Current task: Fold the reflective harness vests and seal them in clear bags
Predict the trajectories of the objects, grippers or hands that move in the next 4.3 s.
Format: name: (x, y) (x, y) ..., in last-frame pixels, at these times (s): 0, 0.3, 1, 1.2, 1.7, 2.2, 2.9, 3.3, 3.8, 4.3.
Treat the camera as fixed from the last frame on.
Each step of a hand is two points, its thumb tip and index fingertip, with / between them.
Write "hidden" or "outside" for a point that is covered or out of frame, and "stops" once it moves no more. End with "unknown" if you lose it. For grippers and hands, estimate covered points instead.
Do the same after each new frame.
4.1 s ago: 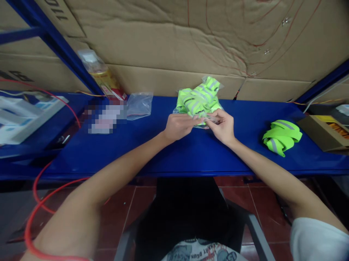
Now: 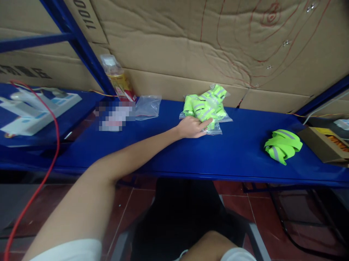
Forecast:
neon vest in clear zip bag: (206, 116) (206, 116) (206, 116) (206, 115) (203, 116) (203, 114) (205, 112) (201, 120) (199, 134) (199, 133)
left hand: (205, 128)/(211, 120) (205, 128)/(211, 120) (204, 129)/(211, 119) (204, 129)/(209, 120) (201, 124)/(203, 114) (194, 117)/(199, 115) (199, 121)/(202, 109) (206, 124)/(200, 101) (200, 112)/(195, 120) (199, 111)/(195, 112)

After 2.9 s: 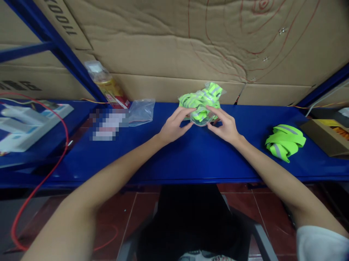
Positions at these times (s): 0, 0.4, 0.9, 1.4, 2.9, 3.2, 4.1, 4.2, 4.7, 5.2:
neon vest in clear zip bag: (200, 113) (196, 123) (195, 138) (196, 136) (200, 143) (202, 142) (202, 146) (202, 148) (200, 147) (202, 150)
left hand: (194, 123)/(196, 110) (201, 127)/(193, 103) (194, 114)/(190, 122) (193, 113)/(190, 114) (196, 121)/(194, 122) (197, 122)/(192, 123) (198, 124)/(195, 125) (198, 126)/(196, 126) (197, 124)/(194, 126) (199, 129)/(194, 130)
right hand: (208, 123)/(205, 108) (205, 118)/(208, 112) (204, 116)/(202, 117) (206, 115)/(206, 119) (203, 119)/(204, 120) (204, 119)/(204, 119) (204, 121)/(203, 121) (202, 124)/(202, 122) (204, 121)/(203, 122) (200, 126)/(199, 125)

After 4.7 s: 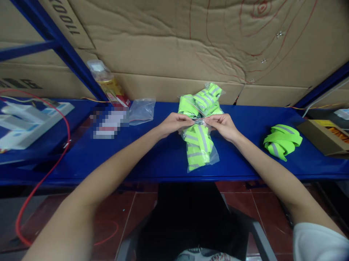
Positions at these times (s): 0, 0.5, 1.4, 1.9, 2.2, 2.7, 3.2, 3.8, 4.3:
neon vest in clear zip bag: (200, 145) (202, 148) (195, 124) (171, 97) (176, 102) (173, 103) (172, 103) (173, 103) (175, 105)
neon harness vest with black buckle: (282, 141) (282, 141) (282, 141) (282, 141) (282, 141) (282, 141) (269, 143) (198, 122) (208, 138)
left hand: (197, 123)/(194, 125) (198, 128)/(194, 129) (182, 102)/(177, 112) (177, 108)/(174, 111) (178, 112)/(178, 113) (181, 117)/(177, 115) (181, 119)/(178, 114) (182, 118)/(179, 103) (188, 122)/(200, 120)
right hand: (204, 120)/(203, 122) (199, 125)/(198, 124) (217, 104)/(199, 114) (207, 112)/(201, 123) (195, 131)/(197, 134) (262, 115)/(278, 110) (259, 133)/(261, 124) (207, 109)/(209, 104) (222, 107)/(209, 118)

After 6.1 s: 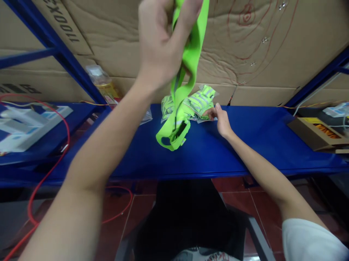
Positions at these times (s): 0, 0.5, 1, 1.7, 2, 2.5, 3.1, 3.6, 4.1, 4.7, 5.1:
neon harness vest with black buckle: (183, 83) (207, 87) (192, 133) (203, 142) (207, 141) (207, 156) (210, 172) (202, 158) (193, 142) (189, 129) (190, 127)
right hand: (217, 103)/(205, 117) (205, 128)/(200, 124) (200, 133)/(200, 132) (203, 133)/(200, 123) (207, 133)/(205, 123) (202, 134)/(199, 126) (199, 136)/(193, 130) (194, 135)/(191, 112) (200, 145)/(212, 138) (216, 123)/(221, 119) (228, 102)/(231, 101)

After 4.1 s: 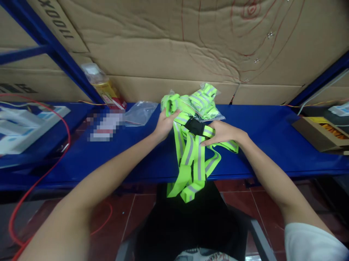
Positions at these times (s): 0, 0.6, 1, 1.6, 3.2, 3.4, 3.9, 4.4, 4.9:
neon harness vest with black buckle: (194, 145) (189, 132) (190, 129) (187, 133) (196, 148) (196, 152) stops
left hand: (183, 111)/(177, 111) (151, 78)/(169, 88) (148, 80)/(160, 91) (144, 80)/(160, 99) (184, 114)/(189, 124) (191, 124)/(199, 119) (198, 140)/(202, 130) (194, 143)/(198, 128) (191, 143)/(198, 123)
right hand: (201, 147)/(214, 139) (218, 123)/(223, 119) (231, 101)/(233, 101) (221, 103)/(216, 102) (211, 113)/(217, 103) (208, 119)/(212, 114) (207, 116)/(207, 114) (209, 118)/(211, 120) (206, 129)/(203, 132)

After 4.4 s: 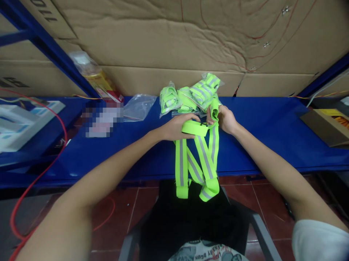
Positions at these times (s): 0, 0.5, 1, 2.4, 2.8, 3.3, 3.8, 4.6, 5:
left hand: (196, 138)/(200, 122) (192, 138)/(199, 117) (192, 138)/(197, 124) (196, 114)/(192, 113) (193, 112)/(186, 114) (195, 115)/(189, 117) (193, 115)/(186, 115) (191, 123)/(188, 116) (192, 123)/(189, 114)
right hand: (211, 112)/(214, 114) (209, 124)/(205, 127) (210, 127)/(208, 130) (199, 118)/(208, 123) (198, 127)/(206, 124) (201, 131)/(199, 122) (198, 122)/(209, 122) (200, 128)/(206, 118) (200, 123)/(200, 116)

